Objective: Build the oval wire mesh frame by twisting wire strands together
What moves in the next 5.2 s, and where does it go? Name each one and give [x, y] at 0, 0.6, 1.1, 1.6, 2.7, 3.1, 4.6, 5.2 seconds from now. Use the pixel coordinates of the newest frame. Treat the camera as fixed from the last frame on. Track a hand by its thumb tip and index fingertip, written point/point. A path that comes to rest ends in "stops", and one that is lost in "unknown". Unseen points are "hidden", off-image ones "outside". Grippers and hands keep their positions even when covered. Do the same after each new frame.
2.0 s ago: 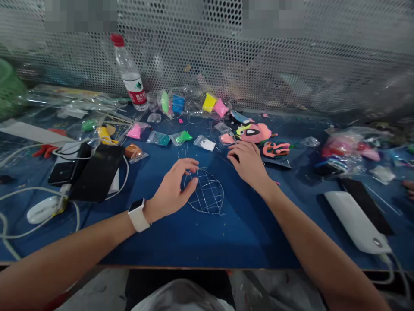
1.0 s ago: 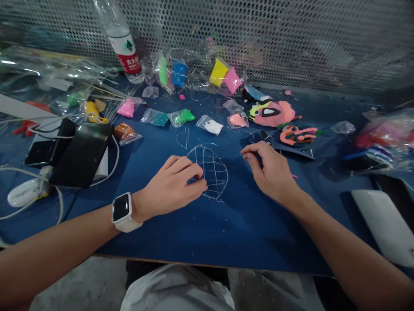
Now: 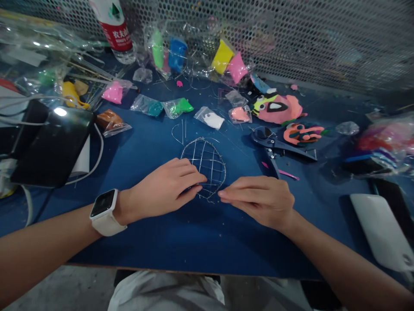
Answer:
oval wire mesh frame: [203, 168] [205, 168] [205, 169] [206, 180] [207, 180] [207, 180] [207, 171] [203, 170]
thin wire strand: hidden hidden hidden hidden hidden hidden [231, 230] [237, 199]
left hand: [202, 186]/[206, 184] [196, 188]/[208, 188] [198, 189]/[208, 186] [198, 181]/[201, 181] [197, 185]/[205, 186] [206, 200]/[206, 196] [198, 179]/[203, 178] [198, 186]/[200, 184]
right hand: [224, 196]/[218, 198] [225, 195]/[218, 196] [228, 190]/[220, 191] [228, 180]/[220, 180] [230, 185]/[218, 183] [228, 185]/[218, 181] [220, 219]/[226, 216] [224, 186]/[233, 183]

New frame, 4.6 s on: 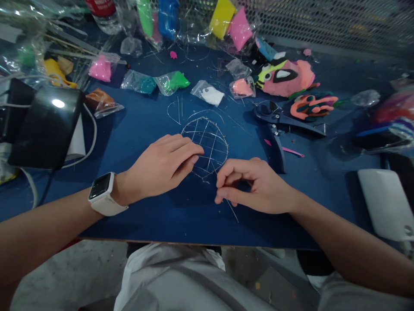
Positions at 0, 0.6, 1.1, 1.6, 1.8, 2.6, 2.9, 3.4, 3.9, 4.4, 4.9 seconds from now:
oval wire mesh frame: [204, 149] [200, 148] [199, 153] [198, 153] [199, 154] [206, 159] [201, 158] [201, 161] [197, 164] [202, 169] [201, 177]
thin wire strand: [229, 204] [236, 175] [240, 187] [231, 190] [239, 181] [243, 143] [238, 149] [234, 151] [231, 144] [216, 149] hidden
left hand: [196, 157]/[202, 156] [196, 165]/[199, 163] [198, 167]/[208, 165] [199, 171]/[196, 171] [200, 173]/[201, 171] [199, 167]/[210, 162] [193, 156]/[206, 149] [194, 156]/[203, 141] [192, 149]/[199, 139] [187, 146]/[190, 147] [195, 162]/[196, 157]
right hand: [218, 194]/[225, 192] [223, 162]/[232, 159] [224, 169]/[230, 164] [227, 176]/[224, 176] [230, 166]/[227, 165] [240, 149]/[246, 147] [237, 151]/[238, 145] [232, 153]/[233, 141] [231, 150]/[230, 140] [236, 149]/[229, 153] [228, 155]/[220, 158]

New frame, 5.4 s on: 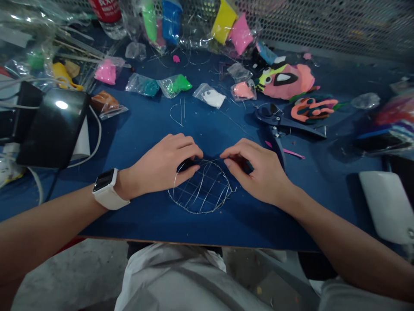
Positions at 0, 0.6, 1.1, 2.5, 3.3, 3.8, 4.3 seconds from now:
oval wire mesh frame: [200, 186] [198, 181] [199, 179] [207, 181] [205, 175] [207, 176] [204, 174]
thin wire strand: hidden hidden hidden [210, 174] [211, 166] [232, 155] [231, 149]
left hand: [198, 164]/[201, 162] [197, 159]/[197, 163] [191, 160]/[190, 164] [193, 173]/[200, 171] [191, 158]/[189, 161] [189, 179]/[193, 170] [196, 190]/[193, 192]
right hand: [228, 159]/[222, 161] [227, 162]/[223, 163] [232, 162]/[227, 165] [231, 172]/[221, 182] [235, 174]/[222, 176] [257, 149]/[252, 150] [266, 137]/[270, 145]

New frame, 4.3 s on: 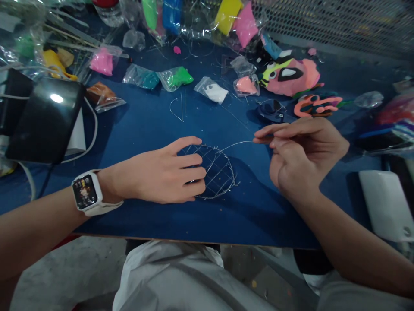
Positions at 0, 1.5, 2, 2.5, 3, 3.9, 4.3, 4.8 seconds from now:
oval wire mesh frame: [205, 171] [199, 124] [210, 135] [221, 143] [227, 134] [221, 121] [250, 117] [252, 114]
thin wire strand: [234, 145] hidden hidden hidden hidden [236, 170] [229, 176] [218, 186]
left hand: [197, 188]/[193, 189] [178, 106]/[194, 126] [187, 122]/[200, 135] [205, 158]/[194, 117] [198, 151]/[199, 140] [195, 157]/[190, 161] [215, 183]/[227, 185] [222, 191]/[224, 178]
right hand: [271, 134]/[275, 142] [241, 137]/[239, 131] [236, 147]/[238, 136] [243, 139]/[243, 137] [243, 135]/[245, 137] [241, 137]/[244, 137] [234, 146]/[239, 147] [234, 151]/[236, 149]

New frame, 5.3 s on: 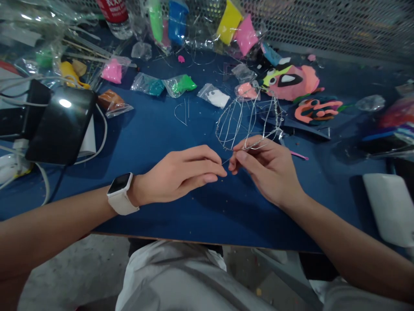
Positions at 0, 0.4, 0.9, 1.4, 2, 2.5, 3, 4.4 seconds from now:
oval wire mesh frame: [249, 120] [239, 126] [206, 137] [208, 129] [204, 132] [209, 148] [232, 138] [208, 147]
thin wire strand: [225, 162] [225, 171] [221, 182] [216, 195] [224, 191] hidden hidden [250, 155]
left hand: [218, 176]/[226, 177] [214, 153]/[215, 173] [222, 159]/[225, 183] [215, 153]/[207, 188] [218, 163]/[217, 192] [225, 172]/[210, 198] [218, 168]/[226, 177] [218, 178]/[227, 172]
right hand: [234, 152]/[235, 152] [229, 164]/[227, 162] [226, 189]/[221, 163] [220, 212]/[212, 182] [225, 201]/[216, 191] [231, 176]/[224, 185] [238, 161]/[232, 175] [240, 166]/[253, 147]

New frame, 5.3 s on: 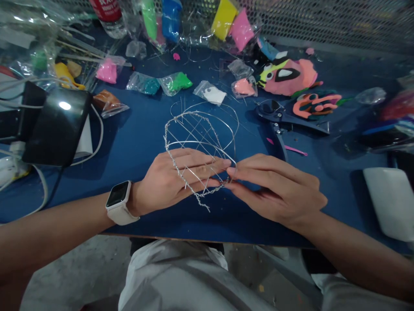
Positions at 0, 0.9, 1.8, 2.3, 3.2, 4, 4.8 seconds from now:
oval wire mesh frame: [199, 153] [189, 139] [191, 131] [196, 134] [204, 131] [217, 130] [229, 136]
thin wire strand: hidden [227, 168] [228, 155] [223, 158] [222, 161] hidden hidden
left hand: [219, 185]/[231, 170] [208, 166]/[224, 156] [210, 163]/[225, 152] [209, 164]/[219, 156] [206, 163]/[209, 166] [205, 162]/[211, 166] [212, 165]/[220, 172]
right hand: [225, 179]/[217, 180] [230, 170]/[223, 170] [235, 158]/[228, 157] [229, 162]/[223, 161] [223, 168]/[224, 164] [218, 177]/[221, 174] [227, 177]/[223, 187]

